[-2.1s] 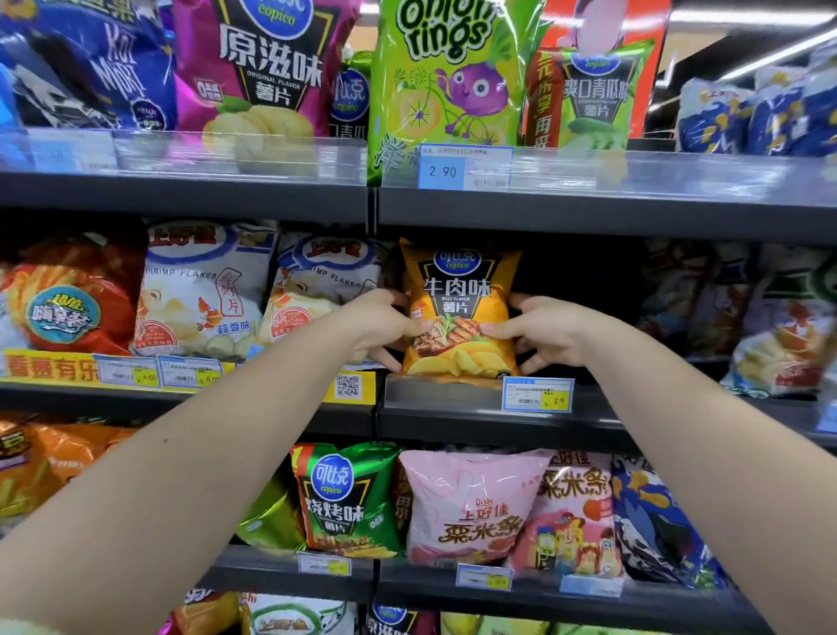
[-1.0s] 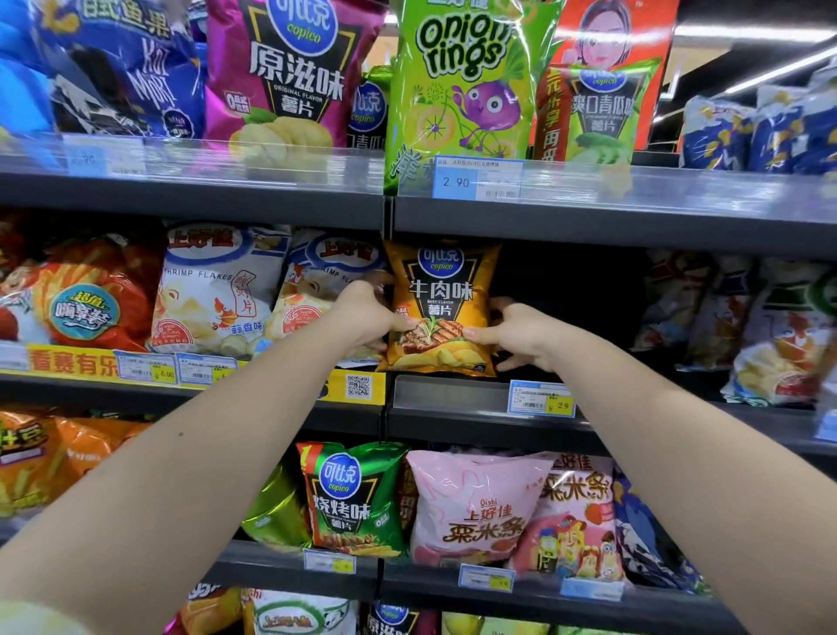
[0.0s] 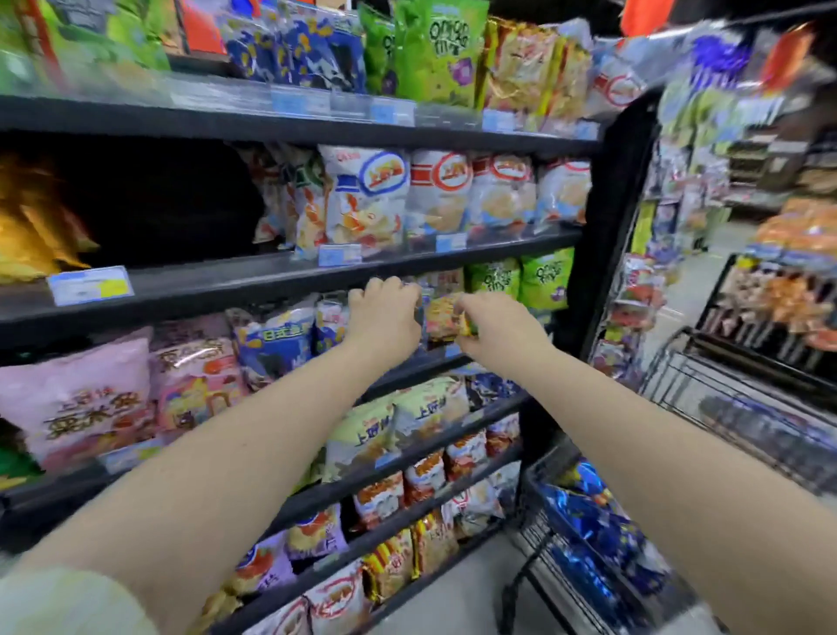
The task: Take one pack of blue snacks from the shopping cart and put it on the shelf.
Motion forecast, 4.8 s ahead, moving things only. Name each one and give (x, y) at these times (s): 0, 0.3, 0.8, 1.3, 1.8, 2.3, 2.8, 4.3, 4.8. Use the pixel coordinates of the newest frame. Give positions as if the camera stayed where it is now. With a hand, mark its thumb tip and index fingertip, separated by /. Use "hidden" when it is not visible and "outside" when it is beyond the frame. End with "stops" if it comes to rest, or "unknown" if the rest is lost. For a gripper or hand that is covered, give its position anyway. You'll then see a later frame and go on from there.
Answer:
orange beef-flavor chip bag: hidden hidden (674, 538) (674, 538) (674, 538) (674, 538) (665, 533) (639, 476) (526, 549)
left hand: (408, 317)/(412, 301) (617, 394)/(619, 378) (742, 486)/(744, 476) (706, 473)/(707, 468) (677, 487)/(673, 481) (678, 509)/(659, 500) (679, 532)/(646, 529) (654, 486)/(627, 487) (551, 580)/(516, 566)
right hand: (456, 334)/(459, 313) (665, 426)/(664, 404) (830, 527)/(833, 506) (756, 496)/(758, 486) (707, 501)/(710, 490) (690, 514)/(699, 520) (668, 524)/(687, 540) (663, 469)/(646, 473) (554, 548)/(535, 533)

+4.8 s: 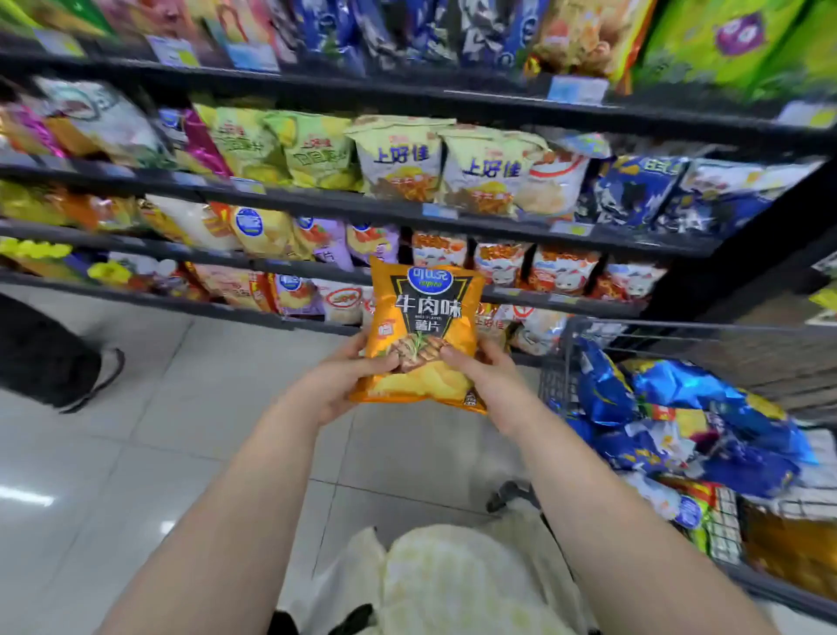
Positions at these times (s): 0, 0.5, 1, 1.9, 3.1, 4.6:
orange beef-flavor chip bag: (422, 335) (154, 276) outside outside outside outside
left hand: (400, 365)/(400, 339) (143, 324)/(124, 298) outside outside outside outside
right hand: (437, 351)/(450, 334) (210, 304)/(211, 262) outside outside outside outside

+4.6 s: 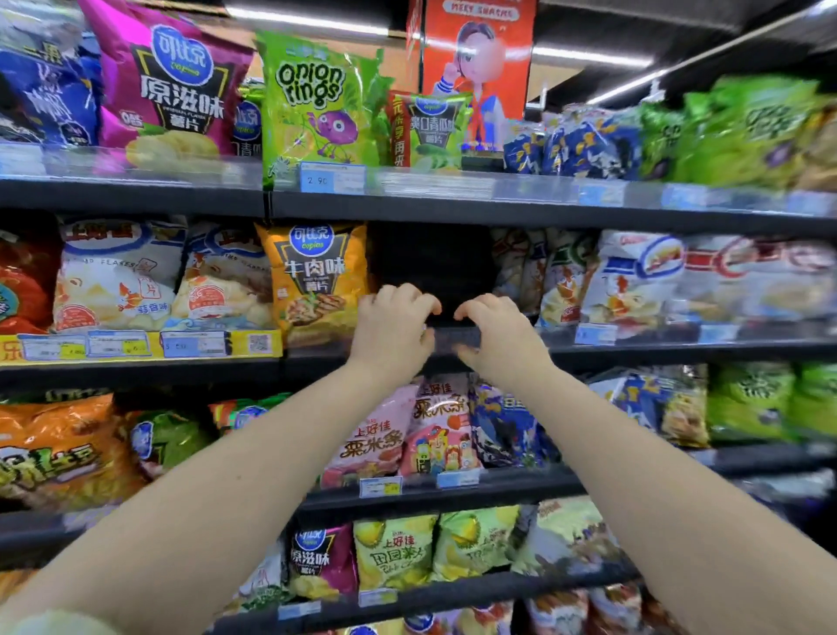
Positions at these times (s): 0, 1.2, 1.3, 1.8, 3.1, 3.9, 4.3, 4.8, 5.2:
blue and white fish snack bag: hidden outside outside outside outside outside outside (731, 391) (719, 152)
left hand: (428, 328)/(434, 307) outside outside outside outside outside outside (670, 418)/(621, 411) (648, 174)/(627, 188)
right hand: (458, 347)/(457, 316) outside outside outside outside outside outside/(756, 627) (740, 414)/(723, 359) (713, 192)/(690, 148)

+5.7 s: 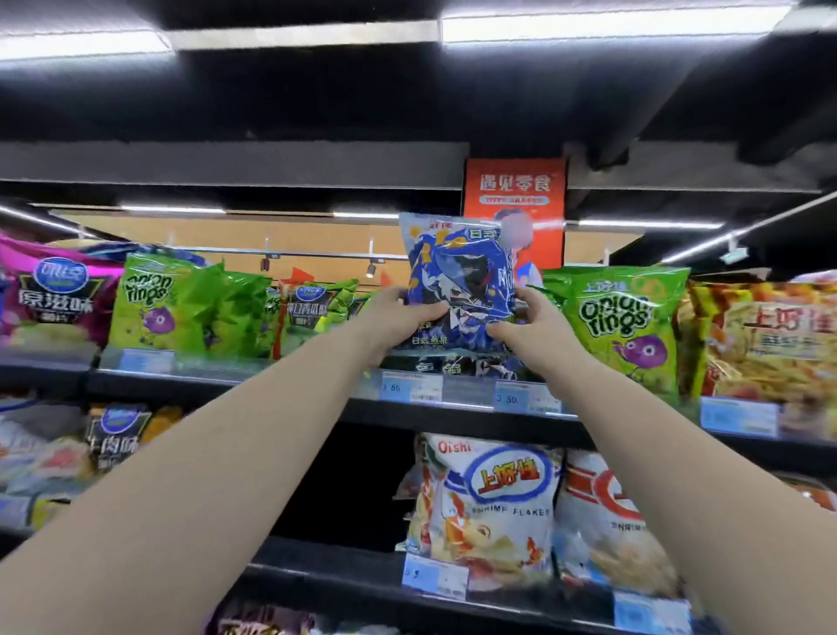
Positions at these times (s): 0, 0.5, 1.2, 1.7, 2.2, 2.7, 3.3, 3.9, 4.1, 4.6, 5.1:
blue and white fish snack bag: (459, 283) (482, 328) (494, 329) (505, 330) stops
left hand: (450, 305)/(434, 302) (471, 341)/(445, 335) (480, 339)/(459, 317) (470, 340)/(477, 315) (804, 575)/(797, 516) unknown
right hand: (486, 323)/(502, 286) (505, 350)/(521, 291) (502, 350)/(501, 322) (516, 355)/(512, 331) outside unknown

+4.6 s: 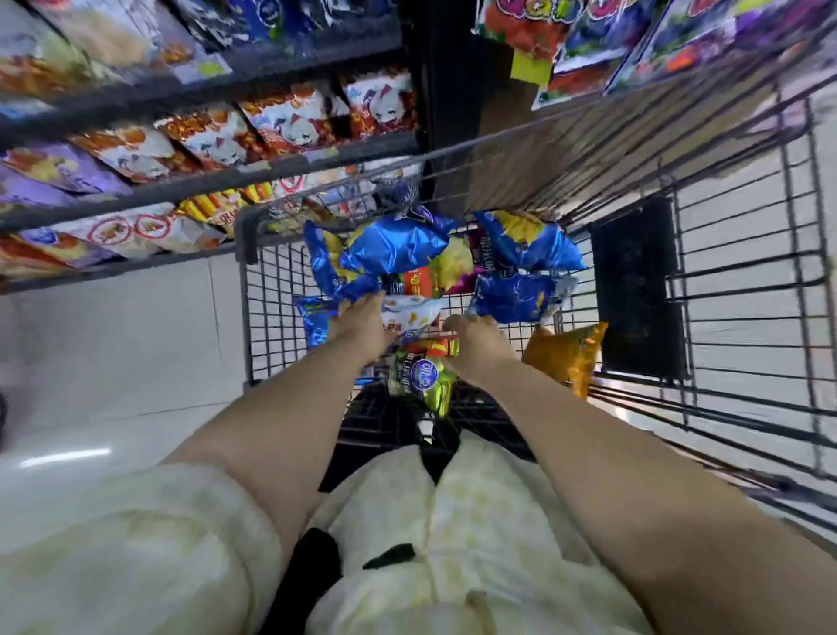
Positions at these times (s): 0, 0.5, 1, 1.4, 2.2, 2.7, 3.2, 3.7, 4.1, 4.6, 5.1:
blue and white fish snack bag: (407, 316) (395, 330) (391, 302) (300, 305) outside hidden hidden hidden hidden hidden hidden
left hand: (393, 335)/(377, 291) (368, 334)/(369, 335) (325, 297)/(319, 303) (204, 338)/(196, 325) outside unknown
right hand: (437, 353)/(445, 324) (464, 348)/(461, 320) (440, 340)/(432, 289) (330, 357)/(324, 305) outside unknown

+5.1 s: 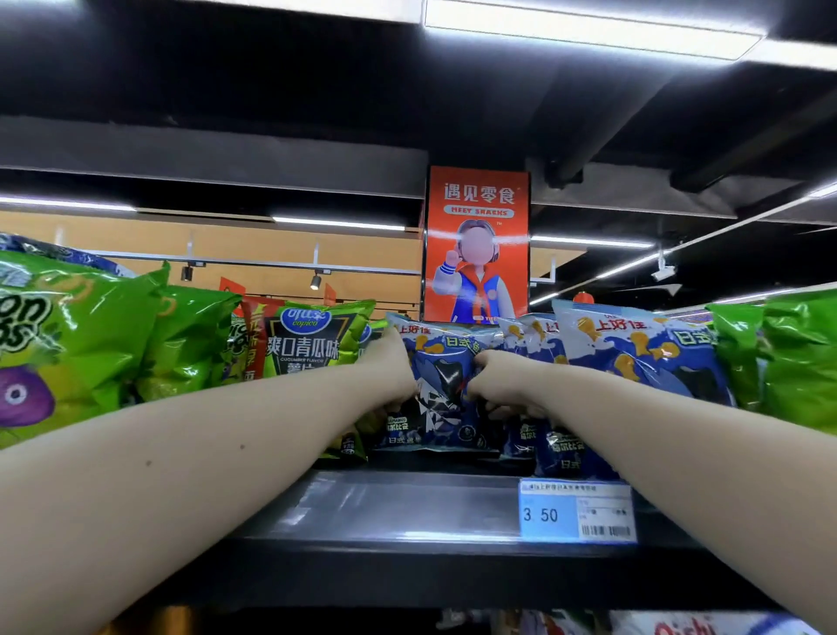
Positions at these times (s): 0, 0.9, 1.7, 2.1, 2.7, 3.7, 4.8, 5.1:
left hand: (416, 387)/(387, 338) (471, 314)/(478, 289) unknown
right hand: (470, 393)/(464, 379) (560, 316)/(551, 269) unknown

